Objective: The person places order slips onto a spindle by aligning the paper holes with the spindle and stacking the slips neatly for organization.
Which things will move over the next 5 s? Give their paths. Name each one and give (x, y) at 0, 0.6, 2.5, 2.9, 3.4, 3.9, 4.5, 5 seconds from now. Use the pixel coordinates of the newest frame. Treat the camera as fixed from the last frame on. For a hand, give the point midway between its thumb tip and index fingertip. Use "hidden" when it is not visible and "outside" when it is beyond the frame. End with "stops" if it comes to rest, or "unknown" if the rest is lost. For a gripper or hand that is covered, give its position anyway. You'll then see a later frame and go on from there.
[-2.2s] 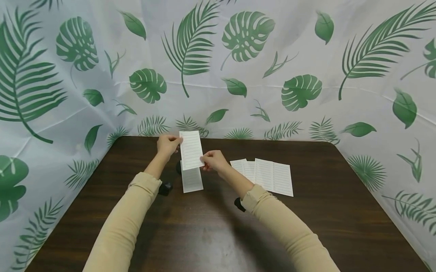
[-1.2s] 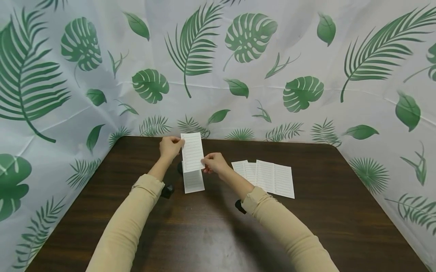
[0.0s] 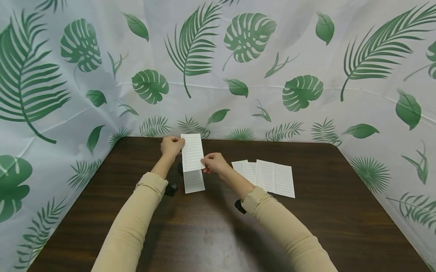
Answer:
white lined order slip: (193, 153) (193, 153) (192, 165) (191, 168) (192, 173) (192, 174) (193, 177) (194, 178)
left hand: (190, 140) (191, 140) (189, 154) (189, 157) (190, 161) stops
right hand: (209, 162) (209, 163) (208, 173) (207, 178) (209, 181) (210, 183) stops

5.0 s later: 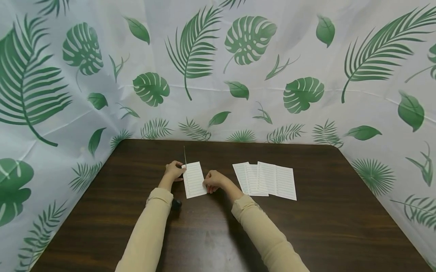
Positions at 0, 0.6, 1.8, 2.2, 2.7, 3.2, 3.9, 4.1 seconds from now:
white lined order slip: (242, 178) (242, 178) (242, 178) (242, 179) (242, 178) (241, 179) (235, 174) (232, 176)
right hand: (213, 185) (215, 180) (245, 170) (246, 172) (244, 172) (240, 172) (237, 163) (239, 160)

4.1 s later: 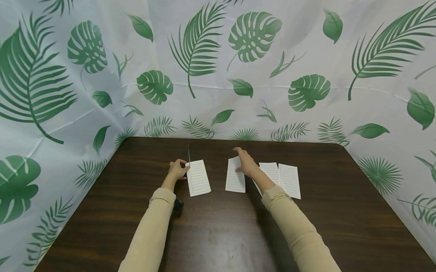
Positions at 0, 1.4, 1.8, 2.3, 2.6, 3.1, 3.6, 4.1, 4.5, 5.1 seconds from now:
white lined order slip: (236, 175) (236, 171) (237, 170) (237, 170) (239, 170) (239, 170) (235, 172) (230, 175) (228, 175) (223, 169)
left hand: (195, 164) (197, 164) (195, 164) (193, 163) (192, 163) (193, 162) (210, 164) (226, 166) (226, 166) (221, 159)
right hand: (242, 159) (246, 169) (248, 167) (249, 168) (251, 169) (249, 167) (245, 168) (240, 169) (240, 171) (240, 175)

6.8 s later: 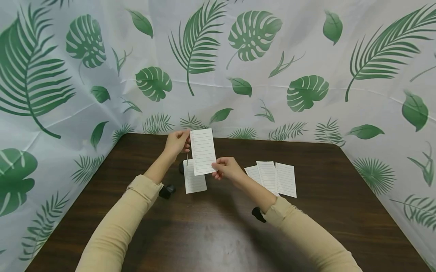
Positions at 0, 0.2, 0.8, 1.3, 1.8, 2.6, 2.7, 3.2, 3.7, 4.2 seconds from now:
white lined order slip: (203, 151) (201, 151) (198, 149) (196, 150) stops
left hand: (198, 134) (197, 134) (196, 135) (194, 137) (192, 140) stops
right hand: (219, 166) (216, 165) (213, 162) (211, 165) stops

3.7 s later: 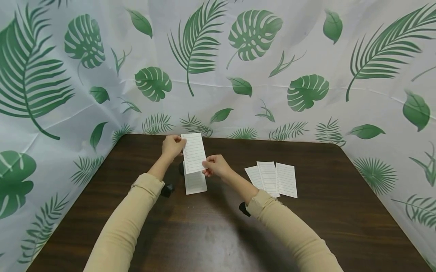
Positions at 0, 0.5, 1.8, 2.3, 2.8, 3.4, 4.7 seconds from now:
white lined order slip: (193, 153) (194, 153) (194, 164) (195, 170) (195, 173) stops
left hand: (192, 139) (192, 141) (193, 150) (193, 157) (193, 161) stops
right hand: (210, 165) (209, 166) (210, 175) (211, 184) (213, 187) (213, 188) (216, 190)

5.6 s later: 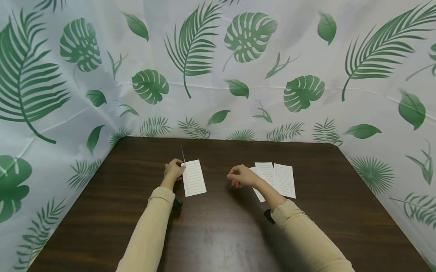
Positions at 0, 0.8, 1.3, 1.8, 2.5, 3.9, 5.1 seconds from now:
white lined order slip: (285, 181) (285, 181) (285, 181) (285, 181) (285, 180) (284, 170) (281, 158)
right hand: (235, 177) (270, 169) (286, 169) (297, 178) (297, 182) (297, 176) (295, 169)

